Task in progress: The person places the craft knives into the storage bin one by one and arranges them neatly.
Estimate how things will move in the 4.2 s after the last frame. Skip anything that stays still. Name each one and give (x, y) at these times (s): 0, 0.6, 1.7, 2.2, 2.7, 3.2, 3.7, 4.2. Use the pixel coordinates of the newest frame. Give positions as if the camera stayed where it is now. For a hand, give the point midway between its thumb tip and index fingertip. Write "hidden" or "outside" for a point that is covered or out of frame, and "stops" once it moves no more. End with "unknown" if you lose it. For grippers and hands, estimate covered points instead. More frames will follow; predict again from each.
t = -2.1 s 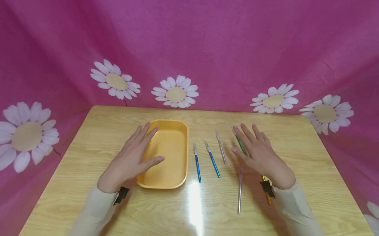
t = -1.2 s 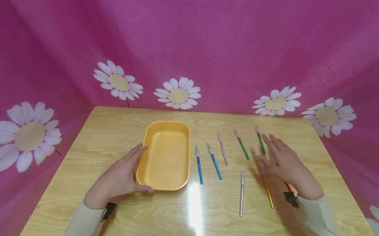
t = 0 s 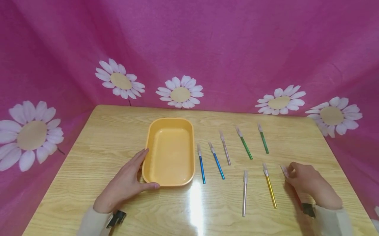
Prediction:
red craft knife: (292, 186) (293, 180) (192, 134) (161, 148) (157, 149) stops
right hand: (286, 174) (285, 169) (191, 127) (165, 140) (163, 142) (165, 135) (191, 122) (240, 122)

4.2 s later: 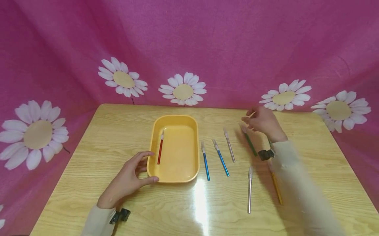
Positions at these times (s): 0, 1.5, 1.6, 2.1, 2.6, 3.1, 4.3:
green craft knife: hidden (270, 137) (270, 136) (250, 124) (212, 122) (175, 133) (165, 147)
right hand: (244, 118) (266, 133) (266, 133) (248, 122) (212, 119) (177, 129) (170, 143)

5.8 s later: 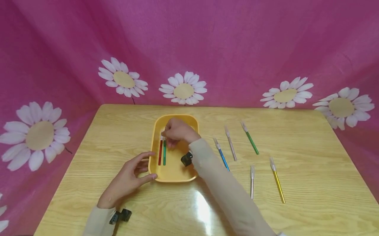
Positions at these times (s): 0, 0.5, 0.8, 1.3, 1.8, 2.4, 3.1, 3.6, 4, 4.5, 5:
gold craft knife: (277, 180) (277, 180) (277, 180) (277, 180) (279, 181) (271, 170) (224, 141) (178, 133) (169, 138) (169, 148) (168, 148)
right hand: (168, 137) (209, 128) (249, 142) (272, 170) (274, 173) (268, 161) (222, 134) (180, 128) (172, 134) (174, 140) (173, 141)

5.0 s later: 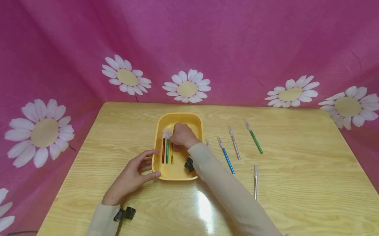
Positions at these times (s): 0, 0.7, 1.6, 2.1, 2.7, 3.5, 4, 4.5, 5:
green craft knife: (254, 137) (254, 137) (254, 137) (254, 137) (255, 138) (242, 131) (209, 124) (179, 135) (178, 144)
right hand: (176, 140) (177, 135) (237, 117) (252, 131) (253, 135) (241, 127) (209, 120) (182, 131) (182, 137)

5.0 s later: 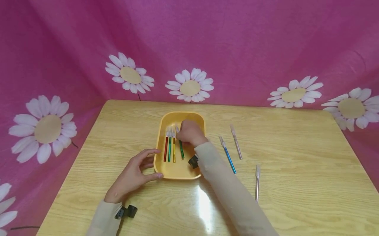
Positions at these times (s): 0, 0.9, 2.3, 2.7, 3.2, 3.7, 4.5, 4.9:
pinkish silver craft knife: (236, 142) (236, 142) (236, 142) (238, 142) (232, 136) (212, 126) (183, 138) (182, 145)
right hand: (185, 136) (185, 132) (237, 139) (237, 138) (236, 130) (215, 122) (186, 131) (185, 135)

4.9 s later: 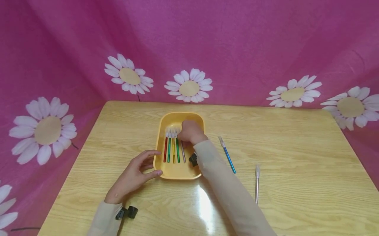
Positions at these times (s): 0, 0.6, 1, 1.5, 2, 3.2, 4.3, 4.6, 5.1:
silver craft knife: (257, 187) (257, 187) (257, 187) (257, 187) (257, 187) (263, 190) (234, 154) (213, 143) (184, 138)
right hand: (184, 135) (185, 137) (185, 137) (184, 131) (222, 137) (261, 183) (234, 149) (213, 138) (187, 135)

